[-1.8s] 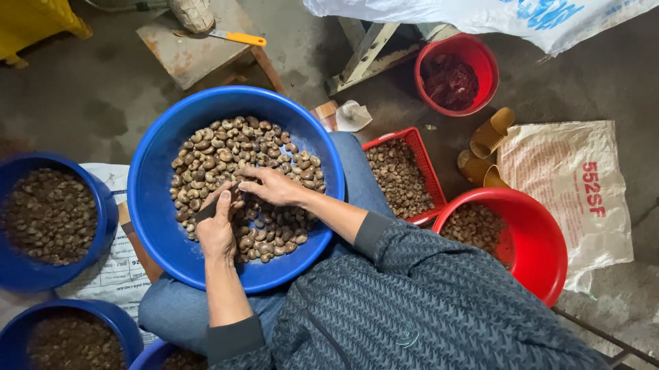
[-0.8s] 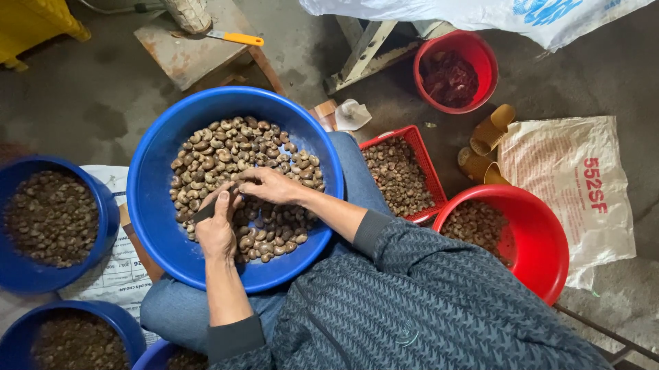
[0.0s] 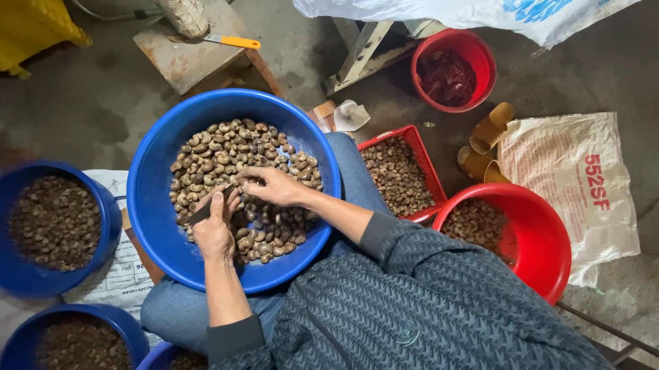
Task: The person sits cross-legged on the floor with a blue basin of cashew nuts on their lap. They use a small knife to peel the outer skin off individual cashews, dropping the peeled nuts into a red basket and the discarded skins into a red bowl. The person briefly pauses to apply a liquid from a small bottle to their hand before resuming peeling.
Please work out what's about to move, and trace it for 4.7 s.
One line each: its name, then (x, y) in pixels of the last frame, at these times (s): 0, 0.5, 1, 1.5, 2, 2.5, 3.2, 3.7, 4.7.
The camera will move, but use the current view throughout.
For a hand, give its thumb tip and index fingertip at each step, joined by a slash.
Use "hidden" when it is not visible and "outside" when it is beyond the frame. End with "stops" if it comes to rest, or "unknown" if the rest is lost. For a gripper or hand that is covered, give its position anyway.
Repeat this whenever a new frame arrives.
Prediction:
small dark peeling knife: (206, 210) (205, 210) (205, 211) (189, 219) (193, 218) (199, 216) (204, 213) (204, 215) (199, 218)
cashew nut: (240, 183) (377, 131) hidden hidden hidden hidden hidden hidden hidden
cashew nut: hidden hidden hidden hidden hidden (236, 187) (223, 188) stops
left hand: (217, 194)/(220, 189) (215, 195)/(216, 190) (213, 196)/(216, 191) (192, 203)/(193, 197) (198, 203)/(199, 196) (205, 202)/(206, 196) (213, 197)/(215, 191) stops
right hand: (245, 189)/(239, 179) (374, 136)/(377, 122) (344, 133)/(343, 115) (239, 206)/(232, 201) (241, 196)/(234, 190) (243, 195)/(240, 192) (230, 186)/(228, 186) (231, 190)/(227, 181) (233, 188)/(231, 180)

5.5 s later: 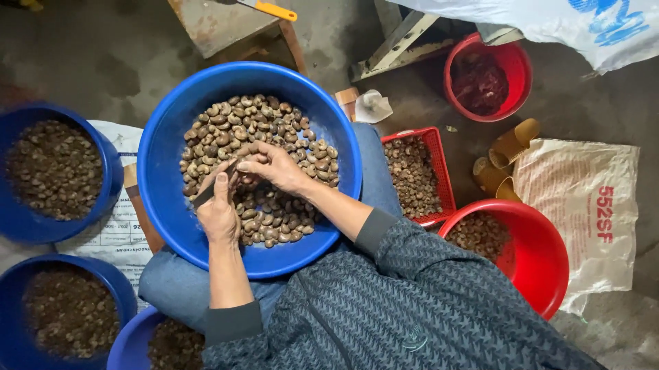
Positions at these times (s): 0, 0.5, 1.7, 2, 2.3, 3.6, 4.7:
small dark peeling knife: (210, 190) (214, 188) (198, 194) (197, 193) (198, 197) (210, 187) (208, 190)
cashew nut: (236, 162) (237, 162) (313, 136) (397, 160) hidden hidden hidden
left hand: (222, 177)/(224, 167) (225, 175)/(225, 166) (202, 175)/(212, 173) (200, 180)/(206, 170) (205, 183)/(204, 174) (225, 173)/(229, 164) (223, 175)/(226, 166)
right hand: (243, 165)/(241, 151) (244, 167)/(241, 154) (318, 145)/(312, 132) (396, 160)/(397, 160) (390, 154)/(392, 150) (245, 164)/(246, 156) (245, 169)/(245, 159)

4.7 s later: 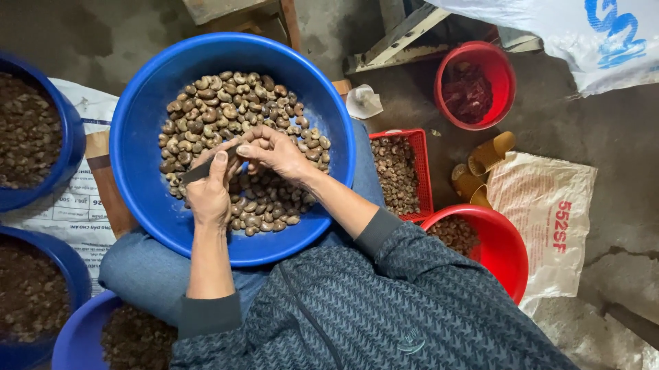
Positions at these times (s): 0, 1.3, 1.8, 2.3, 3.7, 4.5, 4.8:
cashew nut: (237, 147) (238, 147) (239, 142) (242, 141) (309, 129) hidden hidden
left hand: (222, 153)/(226, 145) (226, 154)/(230, 146) (224, 152)/(227, 144) (236, 153)/(237, 143) (212, 156)/(214, 145) (204, 157)/(206, 147) (212, 154)/(217, 146)
right hand: (244, 149)/(244, 139) (244, 150)/(250, 136) (247, 147)/(246, 136) (250, 142)/(240, 135) (312, 130)/(306, 119) (301, 133)/(295, 117) (258, 139)/(246, 121)

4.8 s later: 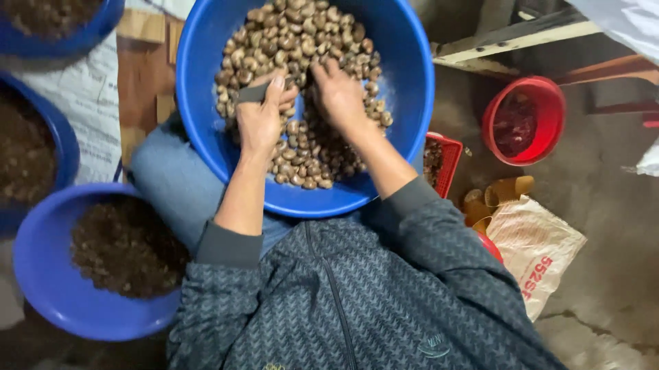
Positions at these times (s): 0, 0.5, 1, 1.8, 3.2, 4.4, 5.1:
small dark peeling knife: (259, 91) (267, 92) (270, 92) (277, 93) (280, 100) (283, 94) (273, 95)
cashew nut: hidden (298, 78) (302, 79) (307, 84) (308, 87) (309, 78) (306, 81)
left hand: (280, 81)/(283, 75) (286, 80)/(290, 71) (292, 82)/(297, 75) (299, 85)/(301, 77) (307, 88)/(309, 81) (310, 86)/(313, 78) (294, 88)/(297, 79)
right hand: (319, 85)/(316, 62) (307, 85)/(306, 76) (310, 85)/(305, 72) (311, 86)/(309, 70) (311, 95)/(311, 75) (319, 82)/(308, 66) (316, 87)/(306, 74)

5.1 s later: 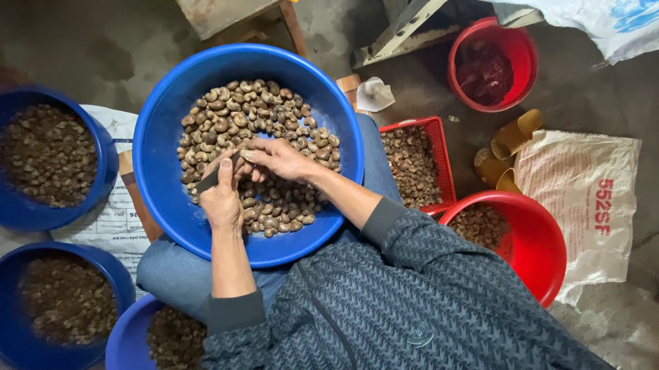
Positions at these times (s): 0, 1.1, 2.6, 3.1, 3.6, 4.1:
small dark peeling knife: (213, 177) (200, 180) (189, 185) (206, 176) stops
cashew nut: (240, 150) (416, 145) hidden hidden hidden hidden
left hand: (226, 163)/(228, 154) (207, 162)/(209, 156) (193, 168)/(194, 160) (217, 158)/(217, 152) (221, 160)/(222, 153) (219, 163)/(221, 155)
right hand: (248, 152)/(239, 144) (408, 148)/(418, 141) (245, 175)/(243, 170) (241, 162)/(240, 160) (243, 157)/(238, 145) (242, 154)/(239, 144)

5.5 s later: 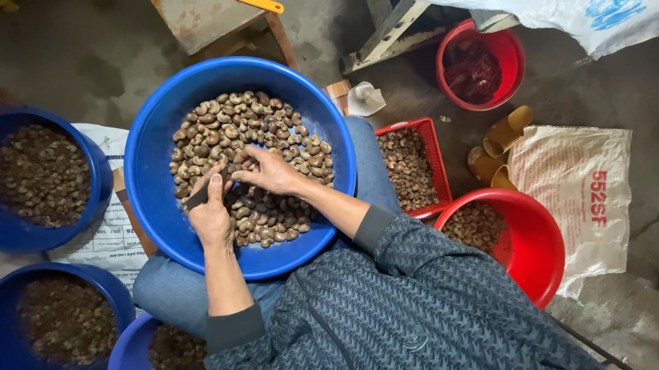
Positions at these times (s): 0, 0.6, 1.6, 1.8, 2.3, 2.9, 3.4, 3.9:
cashew nut: (232, 171) (232, 172) (230, 167) (230, 167) (229, 168) (275, 144) (407, 147) hidden
right hand: (235, 176)/(236, 161) (238, 174)/(237, 167) (236, 169)/(232, 155) (236, 169)/(232, 156) (235, 170)/(229, 160) (274, 154)/(274, 132) (400, 151)/(406, 145) (370, 120)/(370, 101)

